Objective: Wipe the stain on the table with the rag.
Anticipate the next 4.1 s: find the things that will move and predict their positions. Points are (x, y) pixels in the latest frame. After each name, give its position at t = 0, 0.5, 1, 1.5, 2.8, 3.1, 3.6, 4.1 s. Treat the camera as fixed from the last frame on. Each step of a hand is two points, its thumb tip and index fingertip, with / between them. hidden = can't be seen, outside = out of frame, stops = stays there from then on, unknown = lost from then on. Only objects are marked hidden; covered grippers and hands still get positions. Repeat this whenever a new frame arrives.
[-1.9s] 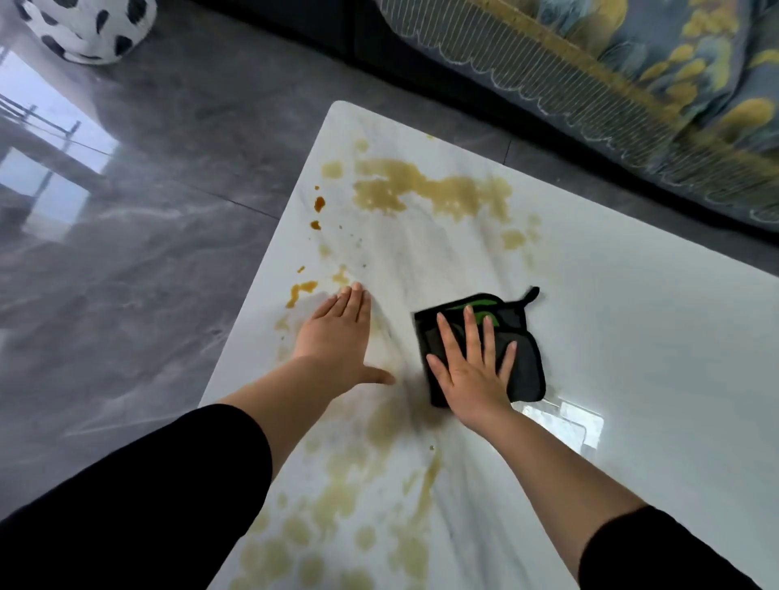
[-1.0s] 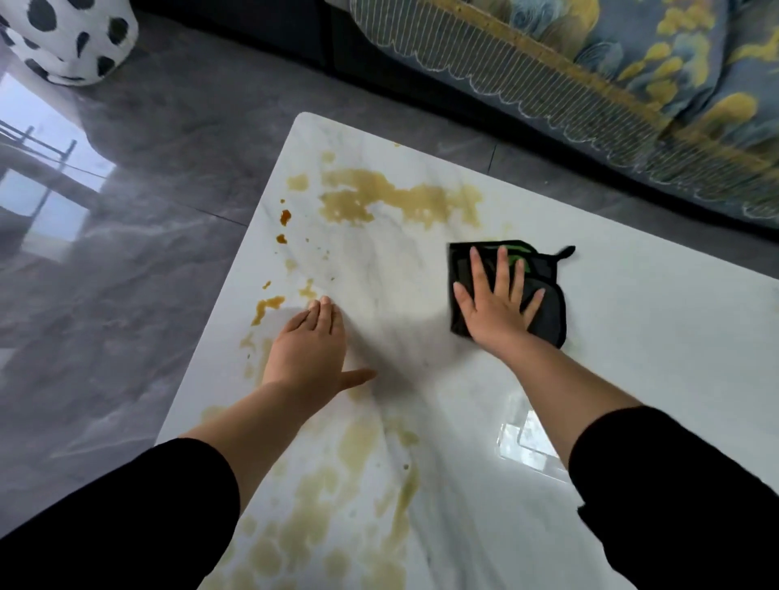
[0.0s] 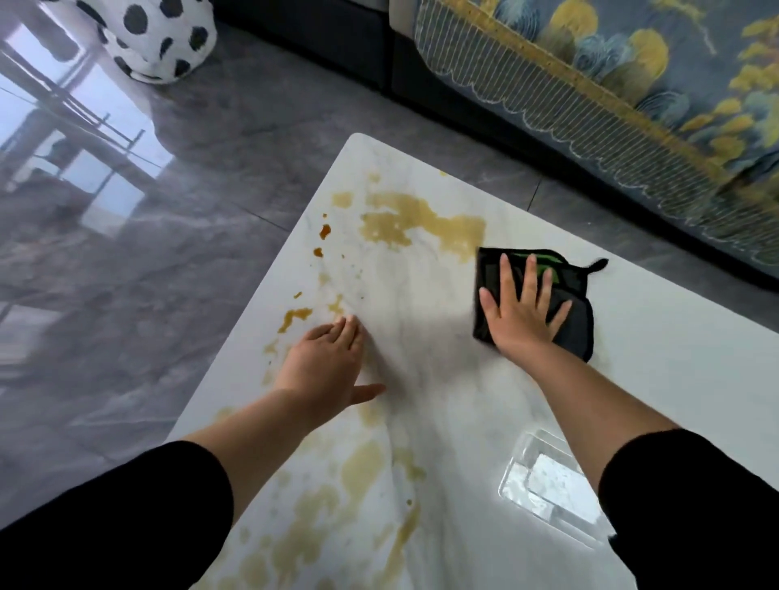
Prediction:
green and dark gray rag: (534, 303) (523, 327) (519, 236) (492, 252) (448, 218) (437, 207) (414, 191) (421, 232)
left hand: (388, 381)/(365, 313) (393, 315)/(357, 238) (401, 316)/(345, 229) (405, 311)/(346, 225) (405, 313)/(347, 225) (405, 313)/(346, 225) (402, 316)/(349, 224) (342, 319)/(263, 250)
right hand: (482, 291)/(501, 258) (469, 314)/(494, 279) (468, 224)/(491, 196) (443, 241)/(462, 210) (398, 208)/(418, 178) (392, 203)/(405, 170) (368, 188)/(374, 156) (378, 243)/(379, 206)

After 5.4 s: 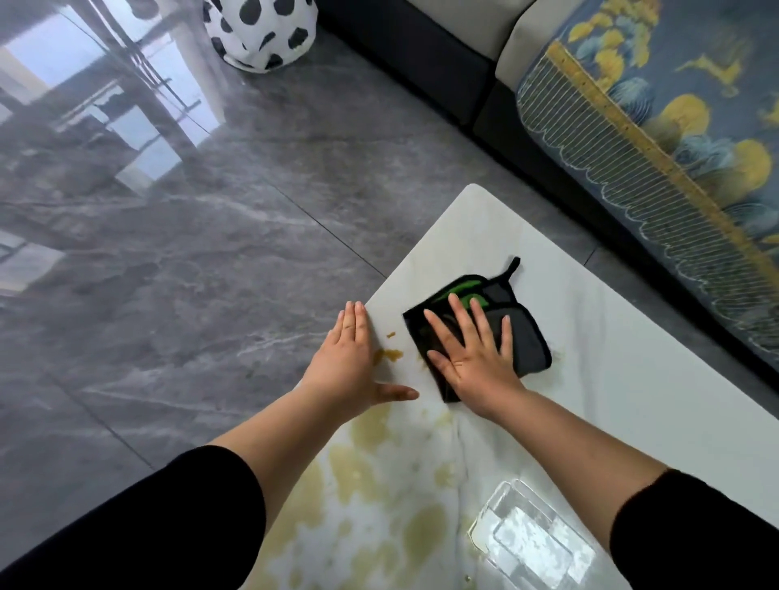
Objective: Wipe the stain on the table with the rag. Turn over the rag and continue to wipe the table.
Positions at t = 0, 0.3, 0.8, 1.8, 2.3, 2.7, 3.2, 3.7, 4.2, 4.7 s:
green and dark gray rag: (476, 337) (459, 273) (459, 343) (456, 360) (507, 464) (504, 466) (520, 497) (530, 521) (515, 519) (513, 531)
left hand: (423, 389)/(355, 294) (420, 391)/(355, 295) (415, 400)/(357, 297) (405, 407)/(356, 299) (395, 467)/(342, 343) (374, 515)/(320, 392) (384, 530)/(322, 394) (377, 520)/(324, 395) (381, 529)/(322, 395) (378, 527)/(323, 396)
right hand: (433, 353)/(431, 311) (413, 278)/(415, 244) (411, 353)/(411, 312) (413, 379)/(406, 336) (453, 483)/(463, 431) (484, 458)/(485, 446) outside outside (547, 544)/(543, 516) (548, 528)/(556, 529)

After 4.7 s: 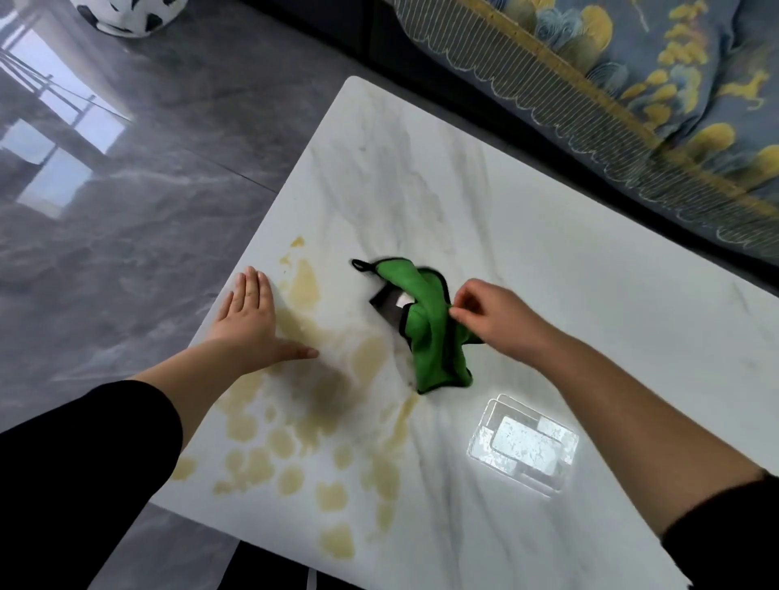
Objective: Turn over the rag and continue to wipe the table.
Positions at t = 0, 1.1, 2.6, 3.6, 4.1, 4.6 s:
green and dark gray rag: (425, 321) (465, 218) (350, 228) (402, 299) (444, 317) (476, 385)
left hand: (323, 350)/(257, 271) (321, 350)/(257, 271) (310, 346)/(258, 266) (305, 350)/(257, 267) stops
right hand: (449, 311)/(454, 308) (492, 177)/(484, 175) (294, 234)/(283, 206) (375, 329)/(358, 285) (438, 309)/(426, 290) (474, 381)/(496, 338)

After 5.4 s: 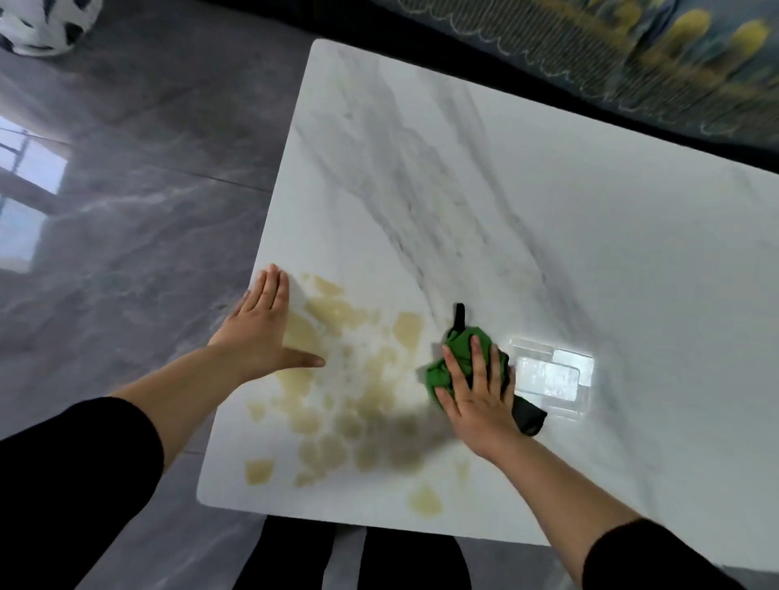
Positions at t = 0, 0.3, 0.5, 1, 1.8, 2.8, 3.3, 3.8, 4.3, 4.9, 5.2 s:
green and dark gray rag: (477, 376) (457, 316) (427, 391) (418, 314) (367, 361) (325, 274) (304, 322) (289, 320) (295, 287) (334, 353) (332, 348)
left hand: (328, 360)/(280, 267) (324, 365)/(280, 270) (312, 373)/(279, 271) (278, 388)/(262, 280) (266, 390)/(238, 282) (264, 390)/(243, 283) (262, 389)/(222, 286) (262, 388)/(206, 302) (263, 390)/(237, 306) (244, 427)/(246, 312) (245, 431)/(228, 328)
right hand: (440, 383)/(452, 344) (419, 322)/(431, 285) (392, 406)/(400, 363) (377, 323)/(388, 284) (326, 382)/(329, 337) (285, 293)/(287, 252) (272, 347)/(267, 304) (254, 352)/(237, 310) (257, 312)/(248, 272) (299, 374)/(294, 334) (293, 369)/(288, 328)

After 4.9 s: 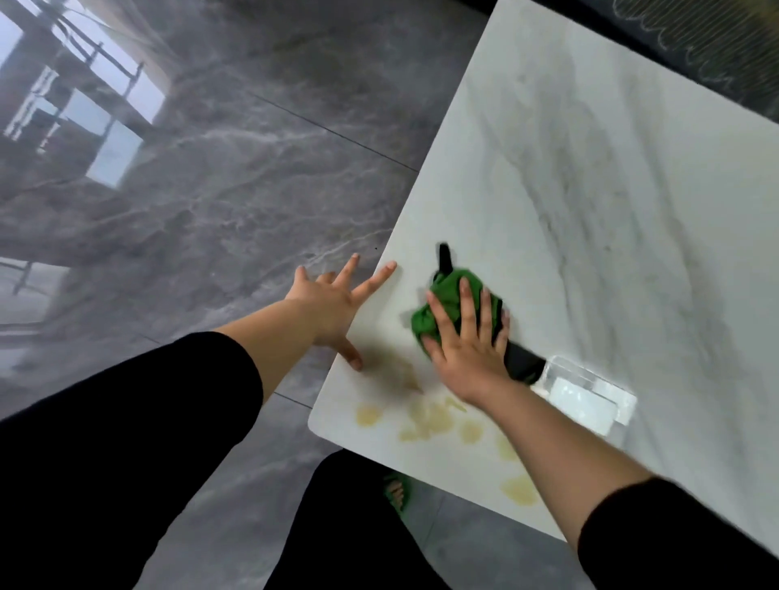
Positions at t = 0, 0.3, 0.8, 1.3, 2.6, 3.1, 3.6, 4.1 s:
green and dark gray rag: (466, 319) (463, 314) (532, 363) (592, 461) (547, 416) (535, 432) (531, 446) (504, 471)
left hand: (363, 370)/(388, 258) (367, 374)/(377, 269) (342, 468)/(341, 353) (352, 461)/(345, 357) (367, 439)/(340, 354) (357, 446)/(329, 378) (333, 393)/(335, 391) (333, 391)/(336, 389)
right hand: (422, 332)/(430, 290) (419, 326)/(424, 283) (531, 365)/(533, 312) (571, 467)/(583, 413) (499, 411)/(536, 373) (486, 429)/(524, 390) (483, 441)/(521, 402) (457, 470)/(492, 430)

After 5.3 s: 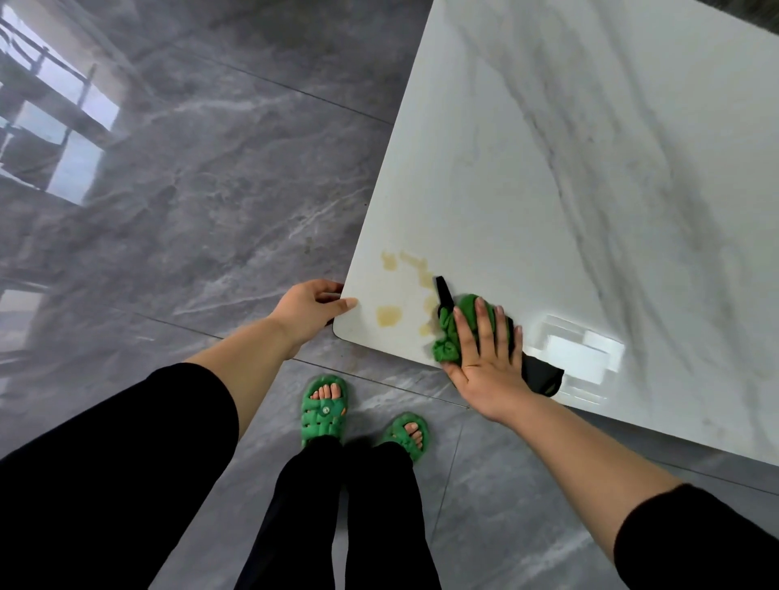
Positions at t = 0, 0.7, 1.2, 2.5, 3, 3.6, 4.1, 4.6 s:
green and dark gray rag: (484, 341) (454, 322) (431, 330) (380, 327) (465, 308) (465, 352) (449, 349) (482, 326)
left hand: (352, 298)/(349, 287) (352, 298)/(348, 288) (352, 299)/(348, 289) (326, 266)/(345, 291) (360, 292)/(345, 289) stops
right hand: (441, 358)/(457, 307) (411, 334)/(433, 286) (386, 345)/(412, 294) (343, 345)/(352, 294) (428, 323)/(444, 273) (426, 376)/(460, 322) (422, 339)/(436, 320) (523, 357)/(530, 310)

